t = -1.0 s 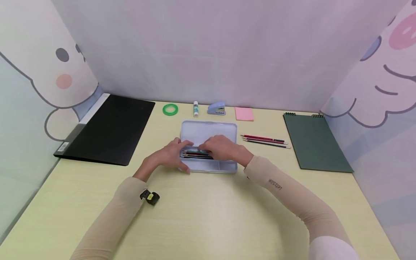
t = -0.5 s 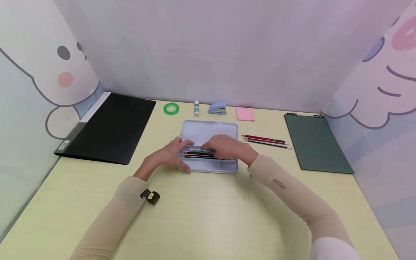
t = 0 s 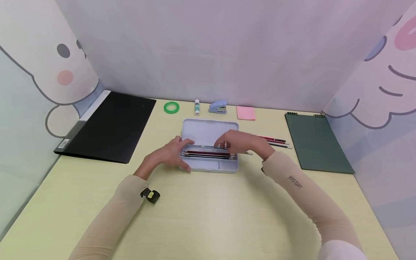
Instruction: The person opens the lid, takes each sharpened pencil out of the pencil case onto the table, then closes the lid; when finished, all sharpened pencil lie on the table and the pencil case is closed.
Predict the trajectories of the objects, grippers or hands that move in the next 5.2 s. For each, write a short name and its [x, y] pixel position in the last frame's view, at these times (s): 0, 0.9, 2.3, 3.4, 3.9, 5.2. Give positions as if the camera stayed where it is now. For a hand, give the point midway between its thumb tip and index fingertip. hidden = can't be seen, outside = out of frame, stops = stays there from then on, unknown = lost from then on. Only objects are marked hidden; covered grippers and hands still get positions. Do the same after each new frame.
teal striped pencil: [224, 149] [260, 141] stops
right hand: [221, 150] [262, 140] [274, 142] [253, 137] [218, 149] [206, 153]

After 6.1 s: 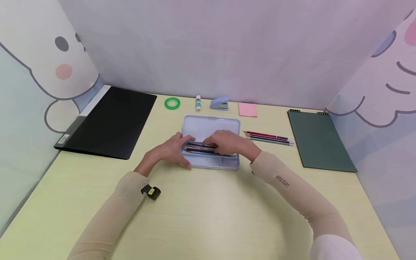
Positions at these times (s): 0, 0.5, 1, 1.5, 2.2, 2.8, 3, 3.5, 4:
dark green striped pencil: [213, 147] [225, 147] [245, 143] [269, 133] [269, 144] stops
right hand: [208, 149] [222, 149] [244, 144] [269, 134] [271, 146] [275, 145] [275, 145] [275, 142] [274, 141]

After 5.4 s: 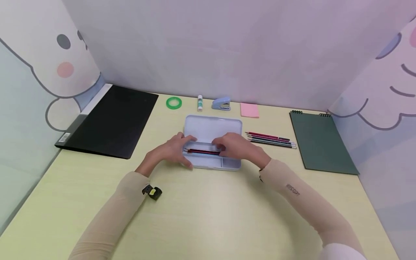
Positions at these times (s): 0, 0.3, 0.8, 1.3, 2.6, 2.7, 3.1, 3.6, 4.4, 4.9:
red pencil: [211, 152] [212, 152] [212, 151] [212, 150] [218, 148] [219, 149] [231, 147] [256, 145] [271, 146] [268, 144]
right hand: [216, 153] [213, 151] [212, 150] [212, 151] [212, 150] [213, 150] [227, 149] [255, 147] [274, 149] [276, 147]

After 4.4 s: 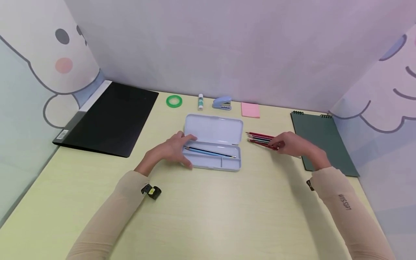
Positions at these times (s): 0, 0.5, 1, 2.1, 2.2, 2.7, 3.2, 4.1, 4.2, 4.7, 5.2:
right hand: [275, 150] [276, 148] [278, 146] [271, 141] [264, 140] [223, 149] [212, 150] [208, 150] [207, 151] [205, 154] [205, 155]

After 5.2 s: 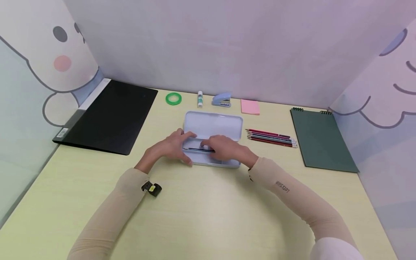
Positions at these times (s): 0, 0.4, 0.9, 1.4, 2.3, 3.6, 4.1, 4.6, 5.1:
black pencil: [210, 151] [211, 152] [212, 151] [218, 148] [249, 143] [272, 144] [271, 146] [272, 147] [271, 143]
right hand: [204, 152] [204, 153] [206, 152] [211, 149] [244, 142] [271, 144] [273, 145] [274, 145] [276, 142]

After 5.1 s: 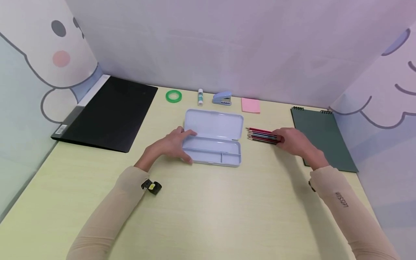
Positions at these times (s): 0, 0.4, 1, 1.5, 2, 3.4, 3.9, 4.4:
light blue pencil: [211, 152] [211, 152] [211, 152] [211, 152] [210, 151] [211, 150] [215, 149] [223, 145]
right hand: [277, 141] [277, 140] [250, 137] [214, 148] [205, 154] [206, 151] [210, 149] [221, 147]

